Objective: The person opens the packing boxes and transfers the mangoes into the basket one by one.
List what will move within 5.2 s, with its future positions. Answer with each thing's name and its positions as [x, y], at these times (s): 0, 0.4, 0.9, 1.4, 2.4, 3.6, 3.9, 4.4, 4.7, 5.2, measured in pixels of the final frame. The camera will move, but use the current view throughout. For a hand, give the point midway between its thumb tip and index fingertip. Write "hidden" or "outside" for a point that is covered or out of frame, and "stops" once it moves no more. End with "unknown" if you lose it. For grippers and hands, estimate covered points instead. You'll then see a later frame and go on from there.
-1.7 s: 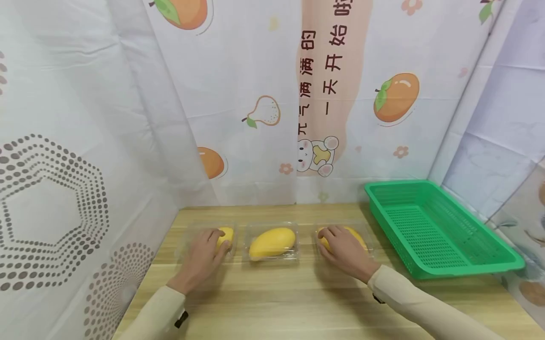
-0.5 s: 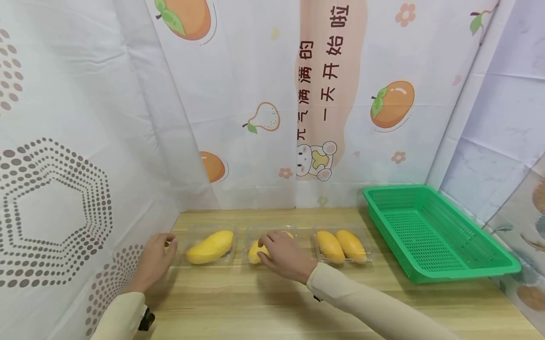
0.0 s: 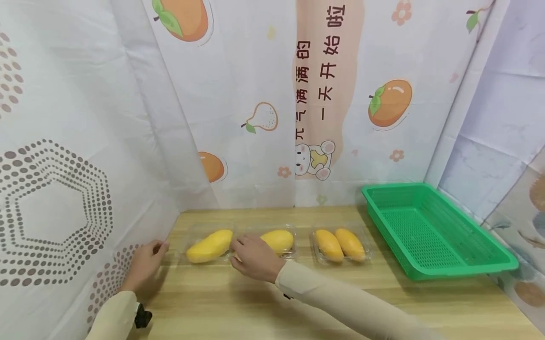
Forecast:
left hand: [163, 247] [165, 257] [172, 260] [174, 265] [171, 271] stops
right hand: [228, 258] [206, 265] [186, 266] [179, 267] [171, 274] [170, 272] [170, 272] [169, 264] [169, 262] [179, 265]

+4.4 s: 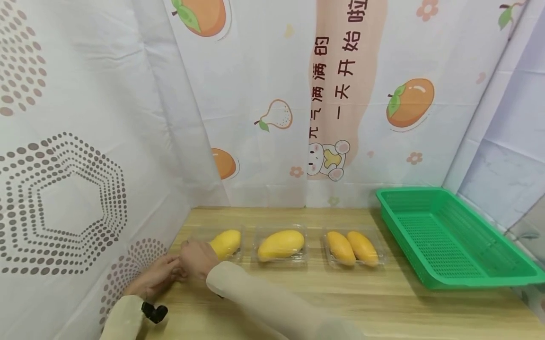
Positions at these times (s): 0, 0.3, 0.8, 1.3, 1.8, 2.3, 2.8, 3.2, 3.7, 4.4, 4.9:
right hand: [180, 259] [181, 257] [191, 260] [205, 257] [216, 259] [215, 257] [216, 234] [221, 221] [230, 209] [238, 217] [241, 224]

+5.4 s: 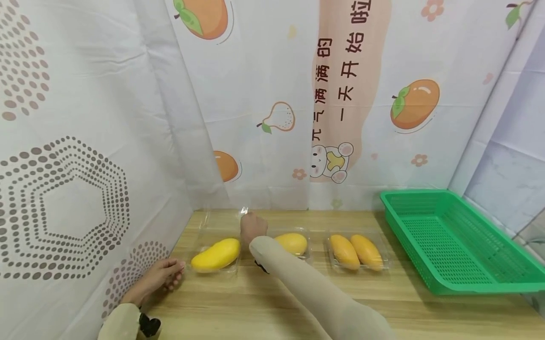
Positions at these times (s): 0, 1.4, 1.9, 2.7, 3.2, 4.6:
right hand: [243, 230] [234, 237] [218, 252] [220, 256] [220, 260] [218, 260]

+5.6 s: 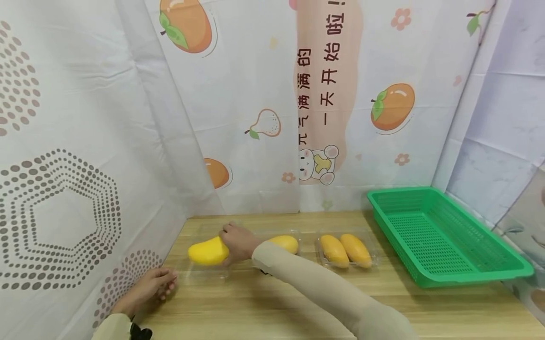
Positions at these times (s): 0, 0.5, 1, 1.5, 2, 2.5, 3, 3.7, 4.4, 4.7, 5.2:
large yellow mango: [212, 250] [219, 246] [227, 242] [235, 241] [239, 241] [247, 238] [254, 236] [266, 234] [277, 232] [281, 231] [291, 227]
right hand: [218, 253] [226, 250] [233, 247] [241, 245] [246, 245] [254, 242] [260, 240] [272, 238] [282, 237] [286, 234] [297, 231]

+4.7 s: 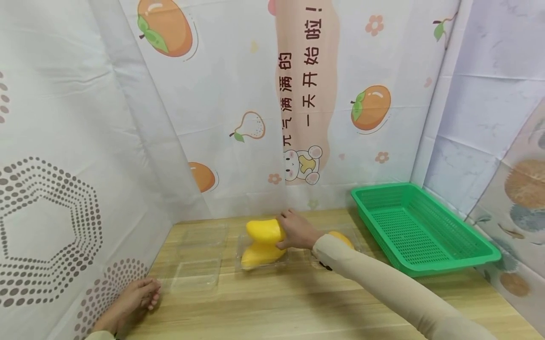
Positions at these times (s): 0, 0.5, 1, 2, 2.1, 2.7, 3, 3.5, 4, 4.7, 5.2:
large yellow mango: [268, 231] [278, 227] [287, 227] [302, 220] [304, 219] [317, 215] [324, 215] [336, 214] [349, 214] [364, 214] [375, 214]
right hand: [273, 235] [284, 231] [293, 232] [309, 225] [311, 224] [324, 222] [332, 222] [342, 223] [355, 223] [371, 224] [382, 226]

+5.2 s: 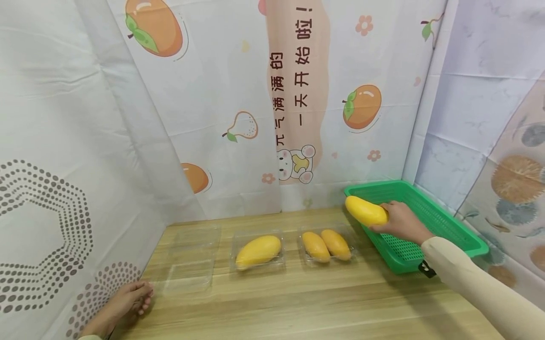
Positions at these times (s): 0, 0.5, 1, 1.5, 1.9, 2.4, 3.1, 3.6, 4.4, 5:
large yellow mango: [367, 212] [376, 213] [388, 220] [395, 226] [397, 231] [401, 237] [399, 241] [399, 244] stops
right hand: [374, 223] [383, 225] [396, 234] [404, 242] [408, 249] [412, 255] [409, 256] [407, 257] [404, 248] [387, 235]

